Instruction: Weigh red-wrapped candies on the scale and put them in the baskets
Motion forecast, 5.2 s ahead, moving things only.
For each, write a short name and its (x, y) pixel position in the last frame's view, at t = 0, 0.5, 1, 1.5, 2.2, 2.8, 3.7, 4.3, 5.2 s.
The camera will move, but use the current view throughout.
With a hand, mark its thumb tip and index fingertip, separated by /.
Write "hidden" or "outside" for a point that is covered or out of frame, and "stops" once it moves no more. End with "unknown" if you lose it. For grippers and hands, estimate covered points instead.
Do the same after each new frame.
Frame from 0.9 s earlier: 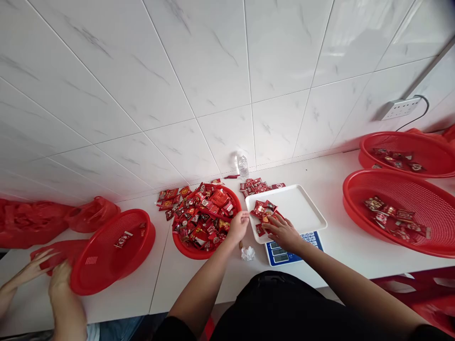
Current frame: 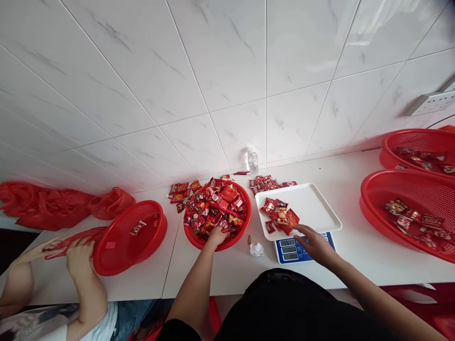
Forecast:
few red-wrapped candies: (224, 226) (243, 225) (264, 214) (265, 218) (265, 218) hidden hidden hidden hidden
bunch of red-wrapped candies: (280, 216) (280, 216) (280, 216) (280, 216) (280, 216) (287, 216) (285, 208) (280, 215) (256, 237)
left hand: (230, 234)/(227, 233) (244, 223)/(242, 223) (266, 215)/(264, 210) (263, 228)/(261, 218) (263, 240)/(260, 229) (274, 233)/(284, 203) (280, 214)/(284, 203) (273, 213)/(274, 209) (252, 233)/(256, 232)
right hand: (296, 235)/(291, 228) (297, 236)/(291, 228) (301, 239)/(294, 230) (291, 229)/(288, 217) (286, 226)/(285, 213) (291, 231)/(289, 210) (283, 217)/(280, 201) (283, 212)/(281, 197) (280, 214)/(278, 213)

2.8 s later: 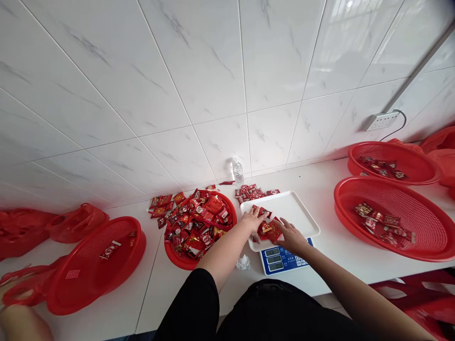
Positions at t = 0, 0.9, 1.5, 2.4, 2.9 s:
bunch of red-wrapped candies: (269, 227) (266, 220) (258, 229) (237, 252) (238, 249)
left hand: (260, 245)/(268, 214) (265, 225)/(268, 213) (258, 225)/(259, 221) (238, 248)/(241, 246) (239, 245)/(241, 245)
right hand: (276, 242)/(274, 220) (268, 228)/(264, 211) (267, 224)/(264, 208) (265, 225)/(263, 224) (269, 221)/(264, 221)

